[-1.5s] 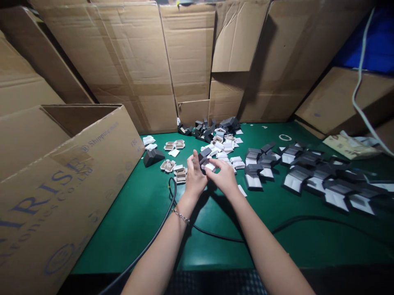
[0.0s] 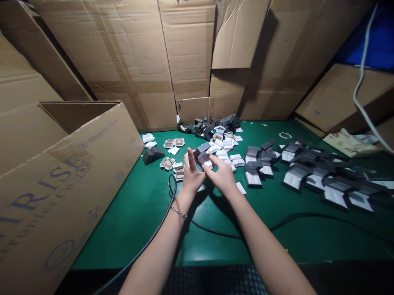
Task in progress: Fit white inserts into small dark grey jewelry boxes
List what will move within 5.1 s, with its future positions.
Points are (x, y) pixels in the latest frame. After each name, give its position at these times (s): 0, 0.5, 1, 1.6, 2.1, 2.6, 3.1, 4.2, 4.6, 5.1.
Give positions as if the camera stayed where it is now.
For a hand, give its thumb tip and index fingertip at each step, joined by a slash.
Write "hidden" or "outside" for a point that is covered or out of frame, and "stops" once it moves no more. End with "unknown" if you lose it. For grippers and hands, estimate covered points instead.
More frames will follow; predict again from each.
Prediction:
left hand: (205, 167)/(186, 148) (211, 165)/(181, 145) (212, 169)/(185, 145) (210, 167)/(183, 144) (213, 174)/(191, 145) (212, 174)/(191, 145) (207, 162)/(186, 145) (207, 164)/(188, 145) (206, 164)/(187, 143) (208, 168)/(190, 145)
right hand: (204, 165)/(202, 158) (211, 159)/(207, 156) (211, 161)/(208, 161) (210, 162)/(208, 162) (207, 166)/(202, 166) (206, 167)/(204, 166) (210, 160)/(206, 158) (208, 163)/(206, 163) (208, 164)/(205, 164) (208, 166)/(205, 167)

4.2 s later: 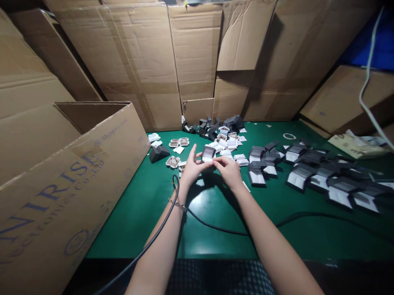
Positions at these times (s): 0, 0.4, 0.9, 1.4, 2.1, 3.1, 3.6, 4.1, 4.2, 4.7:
dark grey jewelry box: (208, 155) (208, 154) (209, 156) (207, 152) (207, 153) (206, 153) (207, 154) (255, 143) (274, 164) (280, 188)
white ring insert: (207, 160) (206, 159) (208, 161) (206, 157) (206, 159) hidden hidden hidden hidden (276, 193)
left hand: (212, 162)/(193, 143) (211, 162)/(192, 142) (213, 165)/(195, 143) (206, 157)/(191, 144) (212, 164)/(196, 145) (217, 165)/(195, 146) (217, 165)/(194, 147) (220, 166)/(219, 154) (222, 169)/(224, 163) (220, 172)/(225, 169)
right hand: (213, 161)/(211, 162) (213, 162)/(210, 162) (213, 164)/(210, 165) (210, 164)/(207, 159) (213, 166)/(209, 162) (215, 166)/(206, 158) (216, 167)/(205, 159) (257, 157)/(251, 147) (283, 185)/(274, 170) (274, 202)/(270, 191)

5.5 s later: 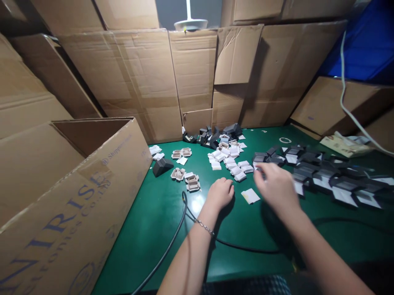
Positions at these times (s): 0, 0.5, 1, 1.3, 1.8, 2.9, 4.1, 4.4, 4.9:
dark grey jewelry box: (162, 167) (157, 167) (193, 155) (225, 172) (207, 173) (205, 170) (206, 170) (212, 171) (212, 174)
flat white lid insert: (216, 166) (216, 166) (216, 166) (216, 166) (216, 166) (218, 175) (222, 169) (222, 167) (216, 174)
right hand: (255, 172)/(252, 167) (161, 164)/(156, 162) (186, 154)/(186, 153) (223, 171)/(219, 167) (234, 253)/(221, 231) (221, 181)/(222, 179) (225, 172)/(222, 167) (222, 168)/(223, 170) (220, 176)/(216, 174)

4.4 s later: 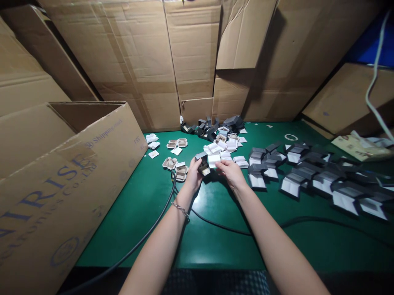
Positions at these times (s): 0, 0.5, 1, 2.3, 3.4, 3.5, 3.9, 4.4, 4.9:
dark grey jewelry box: (203, 164) (203, 167) (209, 170) (211, 169) (212, 172) (212, 172) (210, 173) (203, 162) (211, 171)
flat white lid insert: (214, 161) (207, 167) (210, 170) (211, 173) (212, 169) (212, 169) (207, 165) (201, 159) hidden
left hand: (202, 159)/(202, 154) (202, 159)/(206, 159) (209, 163)/(209, 160) (211, 165)/(211, 162) (214, 175)/(215, 165) (213, 175)/(215, 166) (213, 171)/(212, 166) (208, 161)/(206, 158) (218, 173)/(218, 167)
right hand: (213, 162)/(215, 164) (209, 169)/(206, 167) (211, 172)/(209, 173) (217, 173)/(212, 173) (212, 179)/(209, 169) (212, 179)/(209, 169) (211, 177)/(209, 166) (212, 163)/(216, 156) (215, 165)/(214, 157)

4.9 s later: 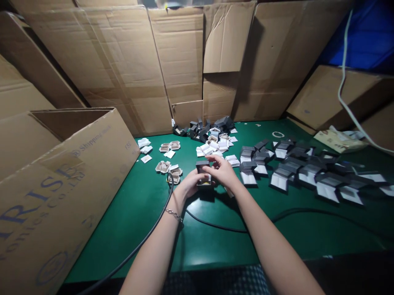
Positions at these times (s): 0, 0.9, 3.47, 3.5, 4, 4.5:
dark grey jewelry box: (204, 172) (189, 165) hidden hidden (188, 162) (189, 161)
white ring insert: (165, 147) (165, 147) (163, 137) (177, 133) (221, 153) (216, 160)
left hand: (210, 174)/(211, 168) (189, 163)/(187, 162) (182, 160)/(194, 154) (179, 160)/(192, 153) (164, 158)/(182, 147) (173, 161)/(179, 150)
right hand: (207, 166)/(206, 158) (209, 166)/(212, 153) (163, 145)/(159, 129) (174, 144)/(173, 128) (224, 148)/(220, 148) (220, 156)/(216, 152)

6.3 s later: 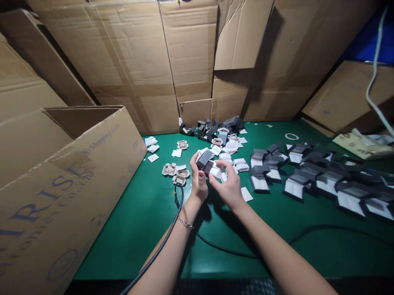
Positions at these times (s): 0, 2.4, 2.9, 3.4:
white ring insert: (215, 171) hidden hidden (204, 174)
right hand: (212, 174)/(215, 163) (204, 178)/(199, 177) (203, 178)/(200, 179) (208, 176)/(204, 172)

